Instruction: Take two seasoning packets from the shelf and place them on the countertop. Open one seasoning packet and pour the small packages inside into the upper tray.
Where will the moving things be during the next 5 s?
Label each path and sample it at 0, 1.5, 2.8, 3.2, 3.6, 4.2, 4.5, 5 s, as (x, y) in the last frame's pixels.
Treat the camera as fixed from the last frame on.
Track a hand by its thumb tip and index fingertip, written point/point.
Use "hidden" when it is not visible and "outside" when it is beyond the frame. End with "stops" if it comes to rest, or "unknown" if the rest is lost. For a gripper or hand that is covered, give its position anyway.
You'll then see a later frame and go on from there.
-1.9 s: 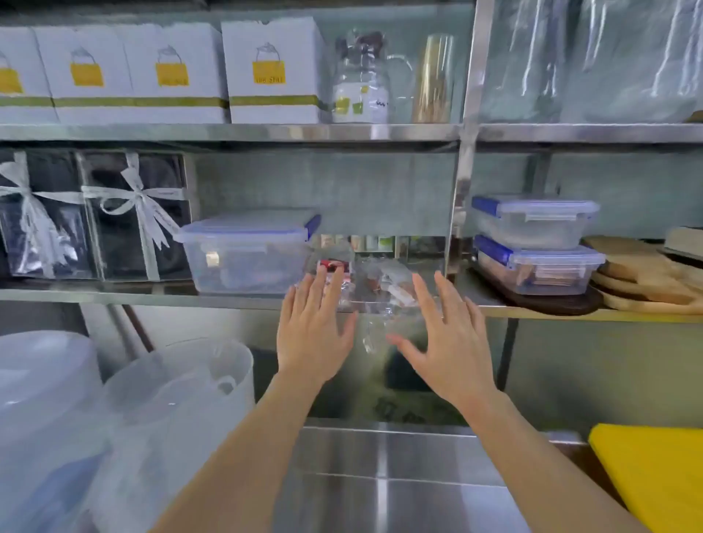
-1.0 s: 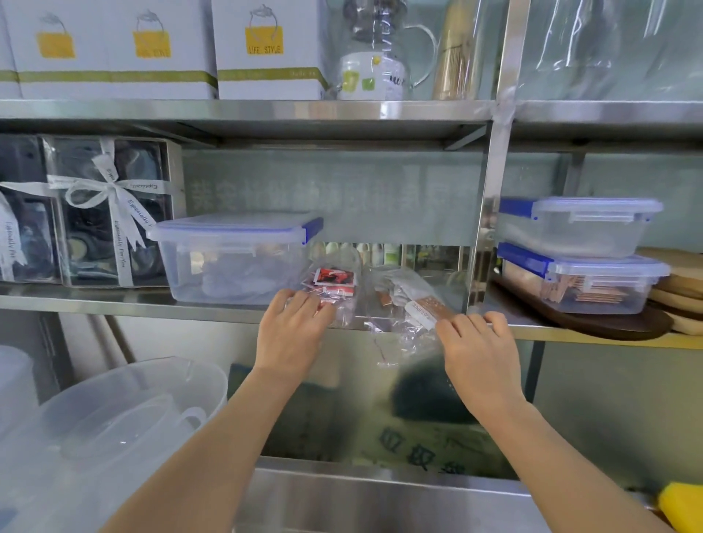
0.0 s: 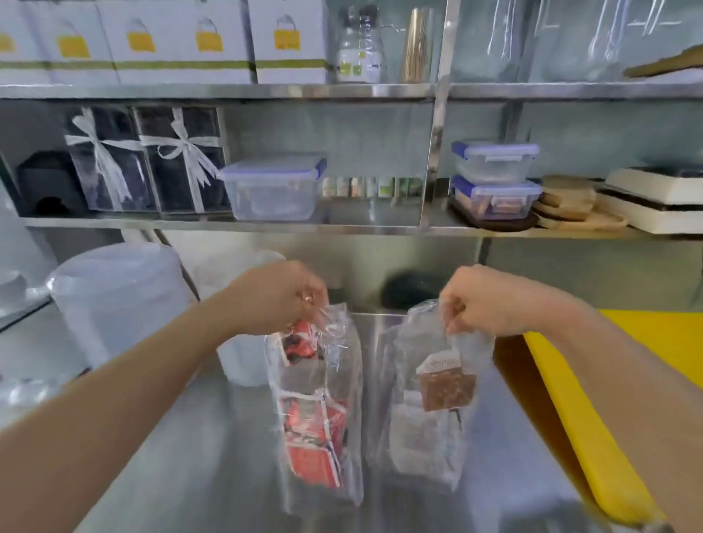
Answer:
clear plastic bag for brown sachets: (431, 396) outside outside outside outside outside outside outside
clear plastic bag for red sachets: (316, 412) outside outside outside stops
bunch of brown and white sachets: (434, 412) outside outside (440, 524) outside outside outside outside
bunch of red sachets: (311, 423) outside outside outside stops
left hand: (322, 315)/(323, 321) (347, 462)/(343, 455) (382, 532)/outside outside/(460, 522) outside/(410, 515) outside/(361, 481) outside outside
right hand: (446, 329)/(440, 336) (416, 456)/(411, 452) outside outside outside outside (575, 532)/(572, 511) (571, 464)/(531, 472)

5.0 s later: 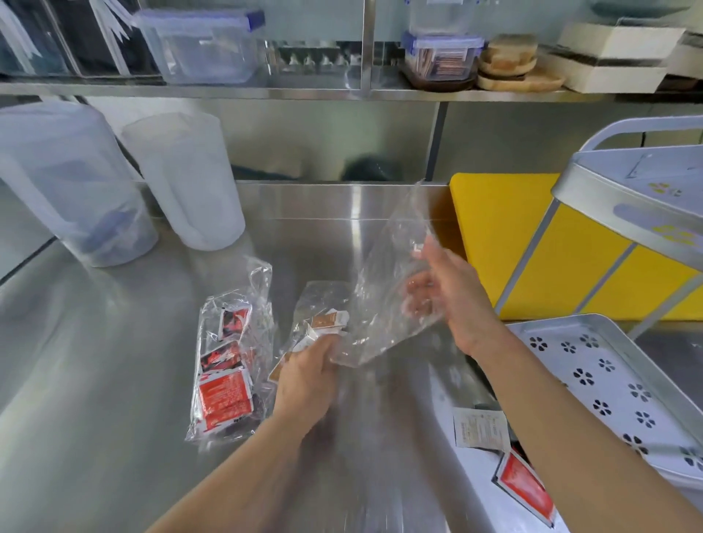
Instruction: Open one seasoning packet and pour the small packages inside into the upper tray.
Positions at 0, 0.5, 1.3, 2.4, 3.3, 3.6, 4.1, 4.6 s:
clear plastic bag for brown sachets: (368, 302) (346, 217) (344, 292) (430, 165) outside outside outside outside
bunch of brown and white sachets: (313, 335) (328, 331) (370, 357) (420, 315) outside outside outside outside
left hand: (320, 359)/(339, 332) (294, 247)/(315, 252) (330, 264)/(344, 265) (439, 147)/(467, 169) outside outside/(660, 98) outside outside/(668, 148)
right hand: (421, 236)/(402, 256) (403, 294)/(428, 272) (401, 274)/(400, 295) (574, 224)/(577, 216) unknown

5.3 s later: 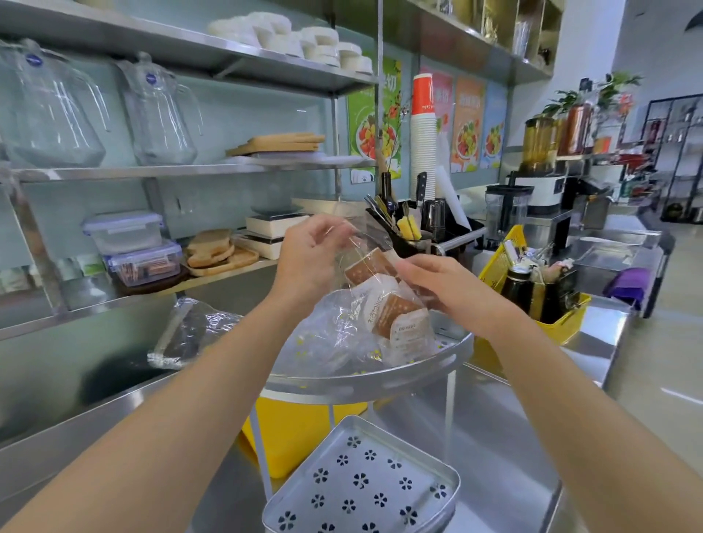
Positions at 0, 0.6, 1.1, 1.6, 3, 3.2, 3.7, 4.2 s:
clear plastic bag for brown sachets: (341, 313) (351, 297) (377, 247) (374, 263) (391, 251) (374, 228) (367, 169) (200, 220)
bunch of brown and white sachets: (388, 308) (373, 294) (401, 226) (395, 262) (385, 323) (368, 310) (361, 339) (361, 339)
left hand: (350, 223)/(361, 231) (333, 207)/(346, 211) (321, 184)/(329, 181) (313, 200)/(324, 200) (417, 219)/(341, 147) (377, 184)/(343, 157) (353, 84)/(303, 73) (127, 147)/(116, 160)
right hand: (391, 266)/(386, 278) (416, 342)/(409, 333) (469, 212)/(467, 214) (458, 187)/(459, 190) (390, 101)/(393, 111) (385, 139)/(410, 119) (369, 187)/(379, 154) (263, 178)/(260, 169)

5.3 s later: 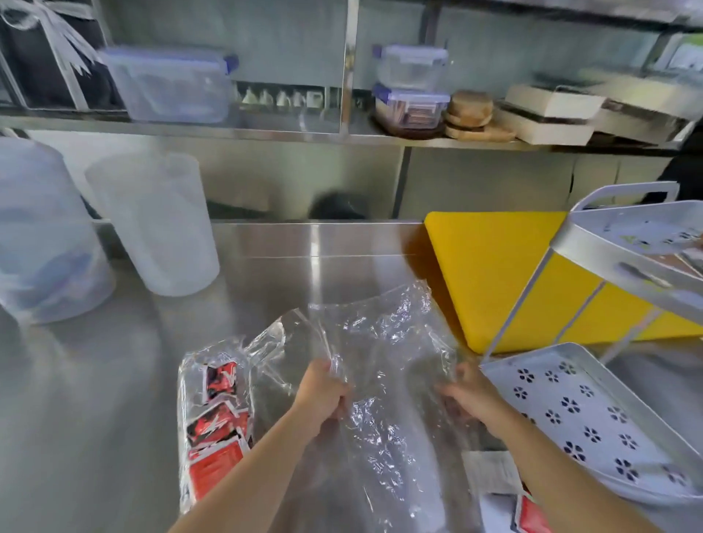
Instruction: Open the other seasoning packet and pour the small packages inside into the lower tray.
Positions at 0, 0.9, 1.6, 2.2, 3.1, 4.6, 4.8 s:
clear plastic bag for brown sachets: (390, 401) (388, 355) stops
clear plastic bag for red sachets: (236, 407) (232, 415) (174, 412) (108, 419) (241, 295) (637, 392) (647, 396)
bunch of red sachets: (218, 434) (210, 476) (110, 489) (69, 493) (206, 397) outside outside
left hand: (344, 394)/(338, 378) (221, 418)/(190, 384) (61, 478)/(51, 470) (179, 454)/(142, 389) (170, 284)/(176, 271) (608, 347)/(635, 357) (630, 348)/(664, 366)
right hand: (433, 384)/(447, 375) (276, 387)/(280, 385) (255, 317)/(249, 326) (144, 292)/(146, 301) (268, 357)/(268, 337) outside outside

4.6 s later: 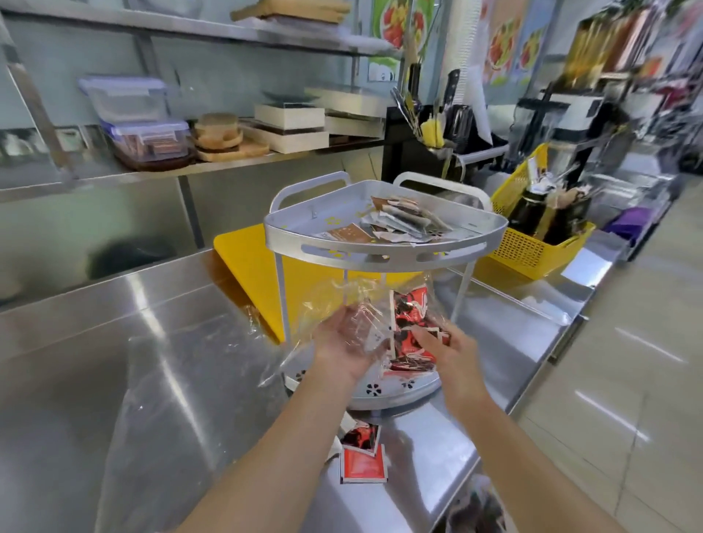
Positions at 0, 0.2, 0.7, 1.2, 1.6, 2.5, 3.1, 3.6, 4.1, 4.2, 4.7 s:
clear plastic bag for red sachets: (368, 330) (383, 327) (385, 329) (384, 336) (393, 331) (398, 327) (401, 318) (389, 316) (416, 329) (419, 325) (396, 325)
bunch of red sachets: (413, 332) (429, 322) (416, 339) (414, 347) (414, 350) (406, 340) (437, 307) (423, 303) (418, 335) (413, 337) (387, 347)
left hand: (350, 304)/(362, 305) (368, 297)/(390, 300) (378, 354)/(365, 381) (389, 296)/(384, 292) (382, 286)/(387, 287) (380, 295)/(381, 305) (371, 274)/(366, 260) (348, 263)/(347, 251) (434, 294)/(392, 263) (419, 284)/(398, 276) (365, 251)/(383, 256)
right hand: (408, 329)/(409, 318) (427, 312)/(426, 311) (405, 305)/(412, 316) (398, 327)/(397, 326) (423, 328)/(425, 332) (426, 337)/(422, 332) (458, 273)/(450, 274) (445, 258)/(437, 252) (421, 254)/(434, 252) (420, 253)/(433, 249) (388, 308)/(401, 271)

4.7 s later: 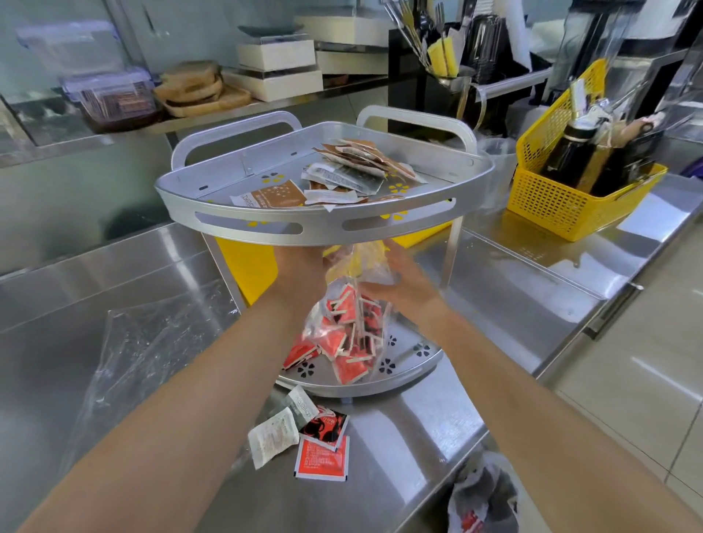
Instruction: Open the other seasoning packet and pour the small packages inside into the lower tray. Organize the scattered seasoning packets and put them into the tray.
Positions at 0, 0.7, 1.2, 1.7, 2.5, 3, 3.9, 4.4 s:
clear plastic bag for red sachets: (351, 308) (346, 302) (352, 337) (218, 424) (77, 397) (131, 399) (119, 401) (119, 401)
bunch of red sachets: (343, 333) (292, 352) stops
loose white sachets: (276, 435) (276, 435) (276, 435) (276, 435) (276, 435) (276, 435) (276, 435) (297, 414)
left hand: (320, 215)/(341, 221) (363, 286)/(354, 258) (371, 384)/(364, 373) outside/(288, 423) outside/(7, 417) (43, 436)/(40, 427) (258, 408)/(265, 401) (299, 432)/(278, 391)
right hand: (354, 285)/(379, 237) (348, 277)/(359, 269) (376, 368)/(369, 354) (326, 420)/(289, 439) (177, 347)/(175, 342) (218, 339)/(215, 342) (305, 376)/(305, 380) (295, 448)/(333, 404)

